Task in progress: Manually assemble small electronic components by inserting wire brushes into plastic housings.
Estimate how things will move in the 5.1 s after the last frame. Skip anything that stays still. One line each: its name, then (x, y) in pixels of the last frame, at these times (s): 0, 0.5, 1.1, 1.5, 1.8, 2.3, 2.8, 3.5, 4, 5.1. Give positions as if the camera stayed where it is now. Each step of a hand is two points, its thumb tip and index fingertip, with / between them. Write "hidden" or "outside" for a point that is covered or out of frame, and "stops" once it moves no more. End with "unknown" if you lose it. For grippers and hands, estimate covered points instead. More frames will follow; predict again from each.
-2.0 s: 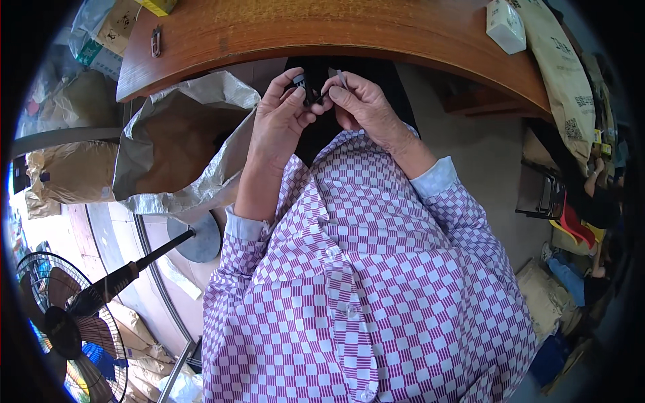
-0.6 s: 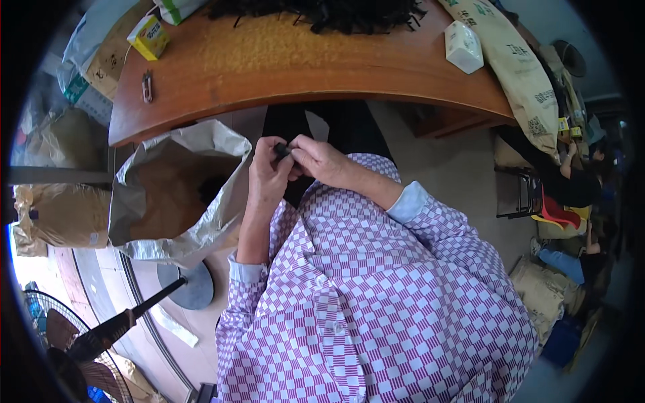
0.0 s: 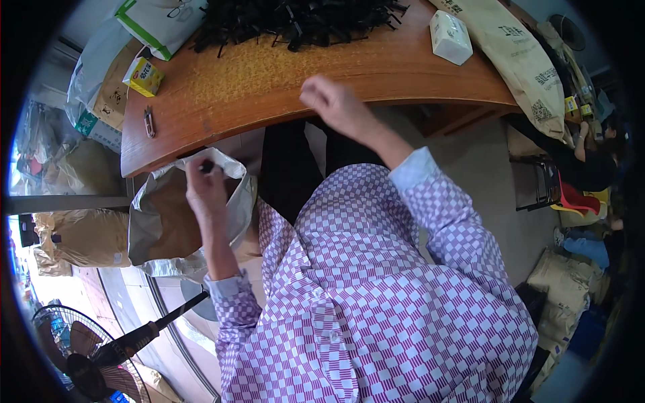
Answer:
thin metal hand tool: (328, 91) (359, 44) (318, 131) (295, 152) (290, 159) (295, 153) (299, 151) (305, 147) (292, 155) (298, 153)
small black plastic housing: hidden hidden (285, 138) (281, 151) (285, 157) (291, 157) (272, 154) (293, 165) (289, 152) (293, 151)
left hand: (218, 168)/(210, 159) (230, 155)/(219, 140) (282, 141)/(282, 122) (295, 156)/(282, 143) (296, 165)/(285, 152) (295, 166)/(287, 150) (281, 156)/(275, 142) (296, 172)/(298, 148) (292, 163)/(290, 141) (292, 162)/(289, 139)
right hand: (306, 97)/(310, 90) (360, 50)/(362, 47) (311, 143)/(313, 139) (297, 153)/(295, 155) (293, 160)/(293, 162) (298, 159)/(298, 162) (306, 151)/(300, 151) (297, 160)/(295, 161) (296, 155)/(284, 150) (301, 152)/(288, 158)

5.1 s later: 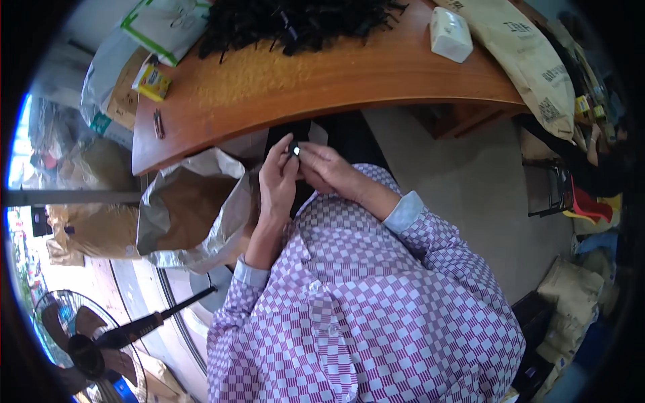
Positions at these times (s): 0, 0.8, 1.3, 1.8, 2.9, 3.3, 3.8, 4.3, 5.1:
thin metal hand tool: (297, 151) (289, 144) (331, 62) (339, 7) (295, 107) (299, 103) (315, 85) (307, 90) (307, 102)
small black plastic housing: (293, 149) (286, 146) (193, 198) hidden hidden hidden hidden hidden hidden
small black plastic housing: hidden hidden hidden (331, 24) (286, 108) (294, 107) (275, 100) (295, 110) (304, 102)
left hand: (293, 160)/(290, 138) (286, 156)/(283, 132) (198, 202)/(191, 184) (248, 125)/(233, 96) (298, 115)/(288, 101) (299, 115)/(291, 97) (269, 99)/(273, 83) (292, 111)/(302, 92) (304, 112)/(303, 91)
right hand: (300, 150)/(288, 156) (291, 146)/(280, 146) (324, 79)/(324, 59) (326, 17)/(329, 16) (297, 109)/(304, 116) (300, 108)/(303, 114) (303, 94)/(297, 97) (297, 103)/(292, 105) (311, 99)/(300, 104)

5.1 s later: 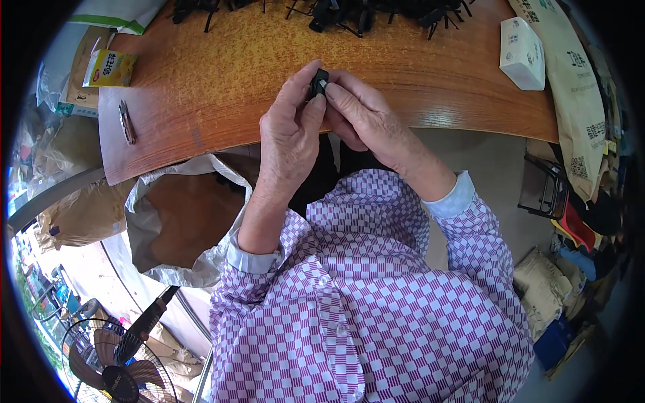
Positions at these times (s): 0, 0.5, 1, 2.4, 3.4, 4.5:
thin metal hand tool: (324, 86) (290, 103) outside (322, 59) (316, 70) (335, 79)
small black plastic housing: (319, 84) (283, 106) hidden hidden hidden hidden
small black plastic housing: hidden hidden outside (309, 65) (310, 76) (312, 100)
left hand: (319, 97)/(316, 67) (283, 116)/(280, 87) (191, 187)/(179, 164) (315, 80)/(307, 50) (315, 85)/(310, 54) (326, 117)/(321, 78)
right hand: (331, 85)/(312, 85) (297, 105)/(284, 94) outside (326, 58)/(310, 54) (328, 68)/(308, 67) (316, 99)/(318, 102)

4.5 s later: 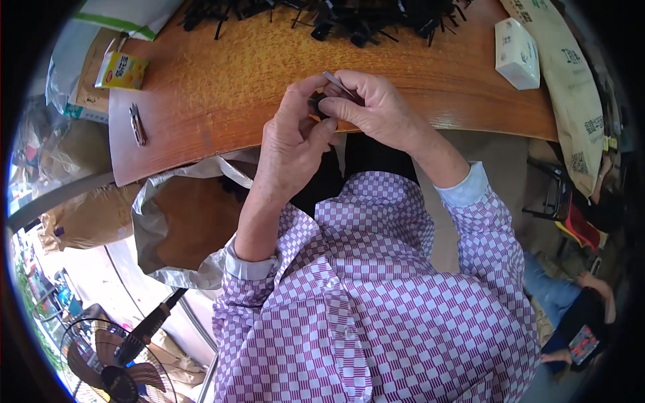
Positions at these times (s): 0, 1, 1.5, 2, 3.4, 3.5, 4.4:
thin metal hand tool: (339, 84) (370, 39) (381, 41) (360, 81) (363, 64) (364, 62) (317, 88)
small black plastic housing: (317, 105) (316, 112) (330, 115) (310, 129) (299, 123) (300, 125) hidden
small black plastic housing: hidden (358, 39) (351, 44) (310, 80) (302, 78) (304, 79) (299, 117)
left hand: (331, 121)/(325, 84) (308, 88)/(311, 95) (334, 69)/(344, 69) (315, 81)/(309, 59) (298, 78)/(296, 49) (298, 79)/(298, 49) (301, 128)/(302, 91)
right hand: (321, 102)/(323, 107) (361, 51)/(370, 45) (372, 50)/(369, 59) (345, 95)/(339, 92) (343, 77)/(336, 76) (344, 77)/(337, 75) (303, 110)/(299, 106)

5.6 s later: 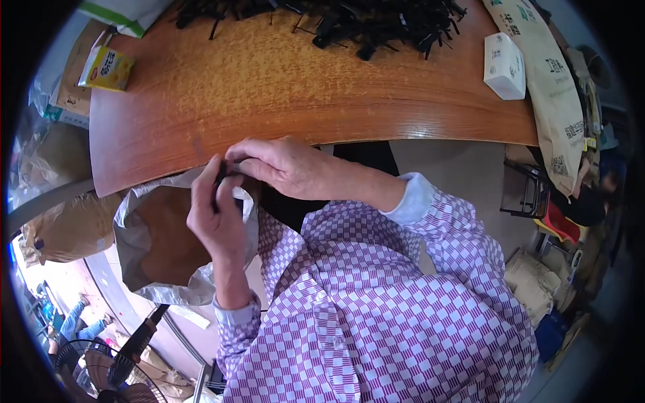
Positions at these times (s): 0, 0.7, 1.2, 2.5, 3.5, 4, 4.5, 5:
thin metal hand tool: (231, 166) (305, 77) (366, 24) (302, 188) (324, 171) (326, 170) (317, 173) (294, 185)
small black plastic housing: hidden (350, 55) (353, 54) (292, 183) (281, 195) (285, 191) (304, 198) (288, 182)
left hand: (217, 185)/(211, 164) (226, 160)/(221, 138) (283, 124)/(258, 82) (306, 190)/(295, 172) (277, 203)/(275, 175) (281, 192)/(287, 168) (303, 204)/(311, 177) (292, 193)/(288, 169)
right hand: (245, 165)/(234, 149) (353, 49)/(360, 39) (346, 32)/(350, 45) (308, 194)/(307, 191) (312, 183)/(304, 179) (316, 181)/(306, 173) (307, 189)/(299, 179) (300, 186)/(287, 185)

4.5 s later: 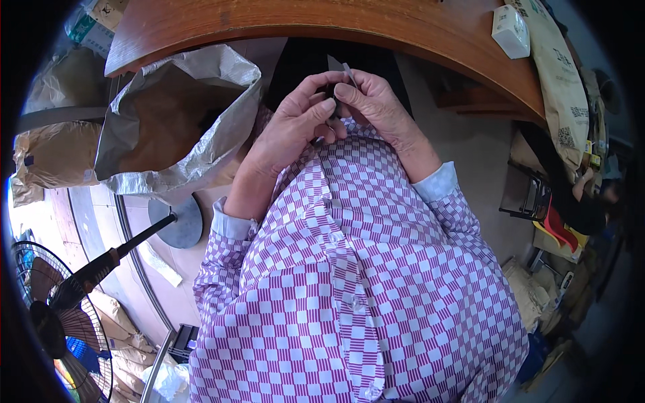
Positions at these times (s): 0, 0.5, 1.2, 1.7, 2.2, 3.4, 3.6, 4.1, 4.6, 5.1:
thin metal hand tool: (351, 77) (324, 84) (324, 90) outside (356, 34) (327, 85) (332, 79) (361, 76) (355, 85) (354, 82)
small black plastic housing: (332, 99) (318, 81) (318, 93) (324, 115) hidden hidden hidden (300, 112) (297, 117) (307, 122)
small black plastic housing: hidden hidden outside outside (304, 42) (323, 87) (327, 80) (317, 83) (300, 84) (323, 85)
left hand: (332, 99)/(344, 78) (318, 95)/(321, 69) (318, 100)/(326, 75) (318, 90)/(326, 96) (323, 64)/(295, 22) (323, 96)/(318, 78) (327, 86)/(322, 69) (305, 79)/(312, 60) (303, 82)/(306, 66) (313, 83)/(315, 75)
right hand: (339, 87)/(328, 84) (333, 81)/(314, 87) (329, 86)/(322, 92) outside (343, 41)/(348, 56) (331, 89)/(325, 88) (338, 83)/(328, 83) (345, 84)/(337, 81) (336, 93)/(329, 88) (336, 91)/(330, 67)

